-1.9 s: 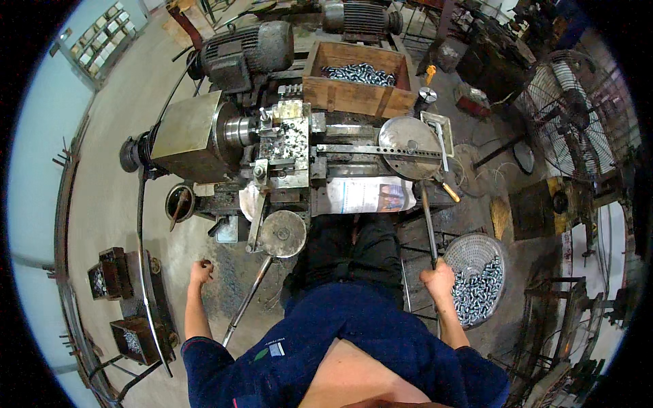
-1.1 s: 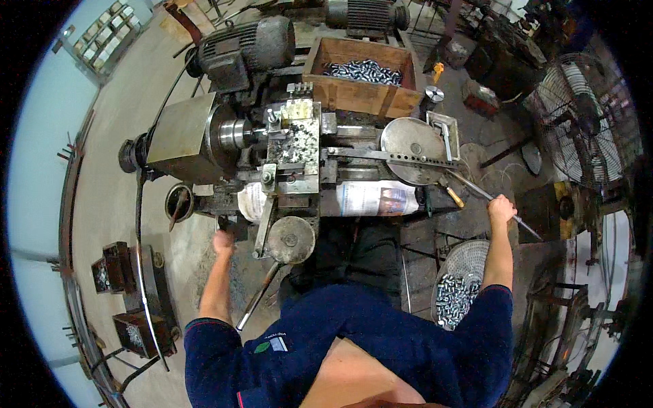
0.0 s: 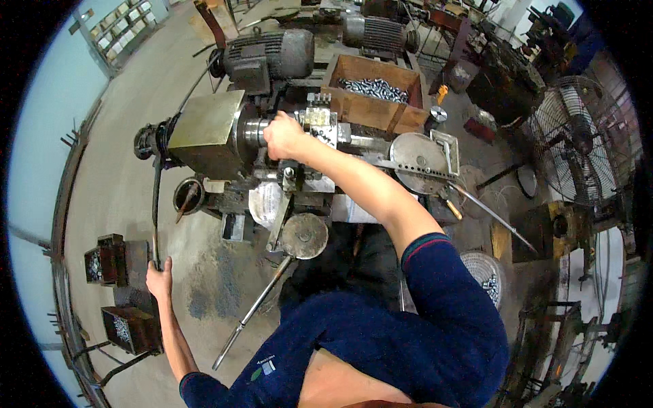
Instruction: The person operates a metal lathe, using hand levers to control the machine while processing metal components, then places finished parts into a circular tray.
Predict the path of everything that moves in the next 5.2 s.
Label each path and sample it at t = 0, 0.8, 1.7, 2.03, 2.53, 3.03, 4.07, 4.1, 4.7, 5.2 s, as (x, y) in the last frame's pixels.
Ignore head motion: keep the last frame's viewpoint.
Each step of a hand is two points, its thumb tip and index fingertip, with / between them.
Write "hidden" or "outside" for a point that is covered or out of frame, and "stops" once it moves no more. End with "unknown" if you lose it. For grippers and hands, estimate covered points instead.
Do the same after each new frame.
long curved collet lever: (155, 240) (166, 223) (164, 228) (163, 229) (166, 275) (166, 275) (166, 275) (166, 275) (134, 252) (144, 251)
small metal sleeve: hidden hidden hidden hidden (372, 202) (302, 204) (280, 131) stops
left hand: (166, 259)/(151, 262) (172, 236)/(171, 239) (169, 237)/(170, 251) (172, 240)/(171, 247) (266, 205)/(261, 191) (302, 203)/(305, 212) (153, 250)/(151, 240) (150, 257)/(147, 247) (131, 267)/(130, 266) (230, 236)/(221, 229)
right hand: (275, 153)/(277, 144) (387, 120)/(392, 107) (458, 292)/(462, 292) (461, 293)/(466, 292) (379, 235)/(371, 207) (317, 235)/(303, 215) (288, 148)/(289, 138) (286, 148)/(288, 139) (284, 146)/(288, 137) (369, 164)/(362, 148)

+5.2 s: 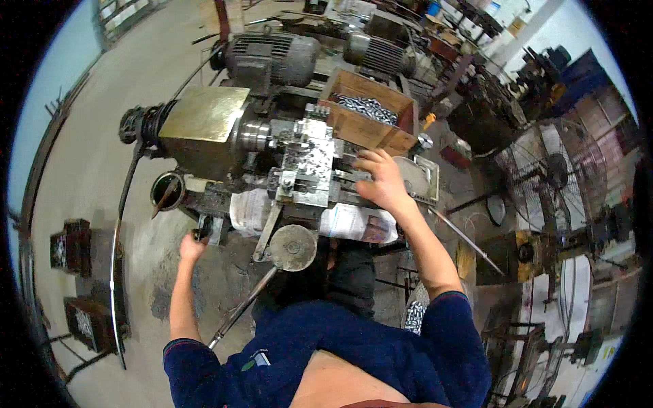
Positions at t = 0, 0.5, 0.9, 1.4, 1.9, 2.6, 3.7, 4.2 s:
long steel feed lever: (468, 241) (465, 239) (427, 271) (413, 271) (466, 238) (471, 240) stops
long curved collet lever: (113, 253) (113, 253) (113, 253) (113, 253) (113, 253) (113, 253) (139, 225) (140, 223)
short black switch lever: (201, 231) (192, 227) (176, 274) (185, 251) (201, 225) (185, 236) hidden hidden
lathe tool carriage: (309, 161) (302, 161) (294, 164) (292, 162) (297, 165) (312, 163) stops
left hand: (203, 239)/(194, 231) (189, 235)/(186, 229) (182, 278)/(180, 274) (190, 255)/(190, 253) (204, 229)/(194, 230) (192, 241)/(188, 236) (149, 243)/(148, 244) (146, 241)/(141, 242)
right hand: (362, 183)/(357, 166) (462, 250)/(470, 241) (423, 294)/(431, 292) (406, 297)/(412, 295) (465, 241)/(470, 240) (403, 206)/(409, 186) (369, 140)/(373, 137) (402, 258)/(410, 249)

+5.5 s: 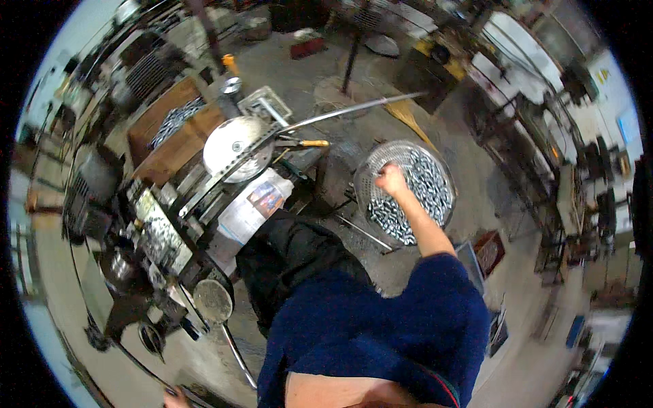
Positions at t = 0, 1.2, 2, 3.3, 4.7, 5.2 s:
long steel feed lever: (352, 108) (352, 108) (352, 108) (351, 112) (362, 162) (362, 122)
long curved collet lever: (161, 381) outside (185, 395) (167, 402) stops
short black switch lever: hidden hidden hidden (182, 326) (191, 335) (197, 328)
lathe tool carriage: (159, 230) (159, 230) (159, 230) (159, 230) (169, 233) (174, 234)
small metal sleeve: (380, 174) (157, 304) (133, 248) (131, 253) stops
left hand: (176, 386)/(170, 392) (164, 301)/(173, 302) (197, 390)/(199, 396) (193, 335)/(188, 332) (194, 340)/(186, 339) (202, 323)/(203, 330)
right hand: (379, 183)/(379, 176) (185, 299)/(172, 305) (150, 247)/(145, 244) (298, 139)/(289, 128) (374, 175)/(382, 169) (353, 138)/(352, 121)

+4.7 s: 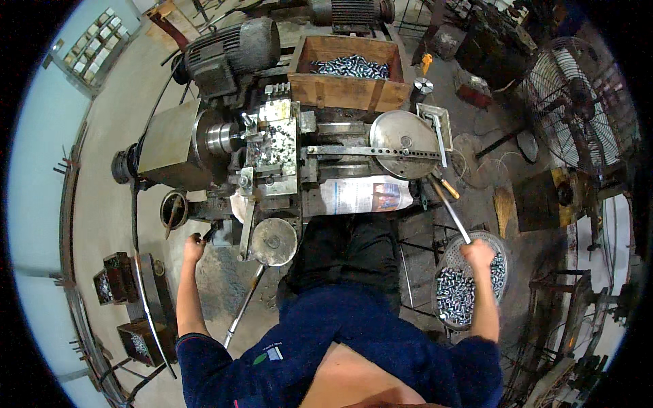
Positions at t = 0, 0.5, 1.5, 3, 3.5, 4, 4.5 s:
long steel feed lever: (461, 231) (488, 202) stops
long curved collet lever: (138, 267) (138, 267) (147, 268) (143, 244) (145, 243) (148, 299) (148, 299)
small metal sleeve: hidden hidden hidden hidden hidden (335, 211) (252, 215)
left hand: (205, 242)/(199, 235) (225, 235)/(219, 240) (161, 276)/(151, 282) (162, 249)/(164, 256) (156, 253)/(158, 259) (251, 215)/(242, 205) (258, 221)/(260, 222)
right hand: (465, 250)/(473, 250) (477, 210)/(486, 197) (246, 155)/(243, 145) (471, 267)/(474, 269) (469, 266)/(476, 265) (345, 240)/(335, 219) (284, 242)/(267, 227)

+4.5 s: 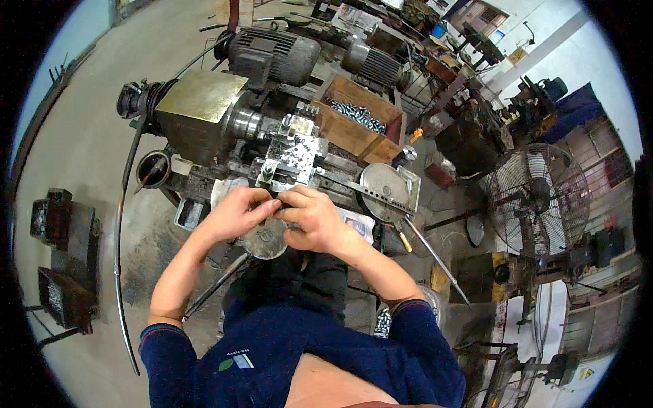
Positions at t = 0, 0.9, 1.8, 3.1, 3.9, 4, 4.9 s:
long steel feed lever: (439, 260) (439, 260) (439, 260) (385, 284) (437, 247) (445, 253) (444, 253)
long curved collet lever: (117, 250) (117, 224) (112, 200) (112, 200) (112, 200) (112, 200) (97, 206)
short black switch lever: hidden hidden (185, 212) (166, 237) (166, 214) (181, 209) hidden
lathe tool carriage: (292, 156) (292, 156) (292, 156) (276, 153) (262, 160) (276, 163) (294, 156)
small metal sleeve: (276, 199) (264, 129) (268, 126) (268, 126) (268, 126) (268, 126) hidden
left hand: (277, 206)/(271, 209) (128, 241)/(120, 243) (186, 220)/(181, 212) (172, 239)/(170, 234) (170, 222)/(162, 225) (183, 220)/(175, 214) (92, 222)/(86, 231)
right hand: (290, 233)/(282, 215) (265, 147)/(269, 140) (372, 204)/(373, 190) (377, 307)/(383, 308) (436, 249)/(441, 249) (445, 256)/(451, 253) (253, 148)/(253, 139)

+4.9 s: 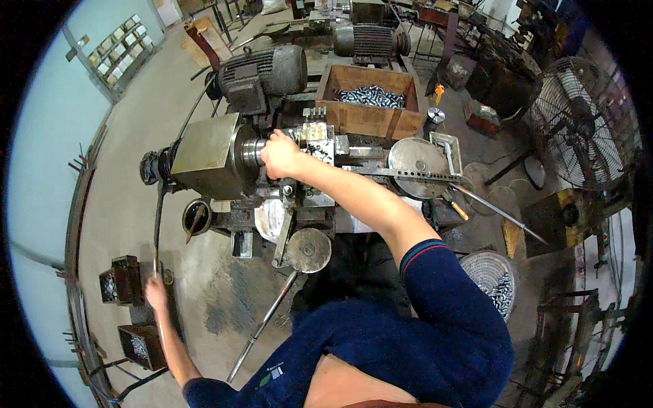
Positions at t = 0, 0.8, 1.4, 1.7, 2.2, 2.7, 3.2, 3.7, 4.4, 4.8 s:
long curved collet lever: (156, 263) (182, 240) (171, 251) (177, 248) (176, 291) (176, 291) (176, 291) (176, 291) (151, 271) (164, 274)
small metal sleeve: hidden hidden hidden hidden (431, 226) (307, 216) (293, 215) (281, 146) stops
left hand: (159, 274)/(155, 282) (184, 253)/(185, 261) (179, 253)/(179, 260) (182, 257)/(180, 264) (230, 222)/(232, 216) (299, 208)/(313, 218) (280, 216)/(282, 220) (179, 281)/(178, 285) (152, 284)/(150, 281) (237, 249)/(229, 247)
right hand: (277, 171)/(274, 161) (381, 135)/(386, 120) (487, 283)/(493, 282) (488, 286)/(494, 285) (437, 236)/(432, 230) (322, 237)/(310, 223) (315, 232)/(306, 221) (291, 163)/(291, 155) (288, 161)/(290, 153) (370, 174)/(362, 158)

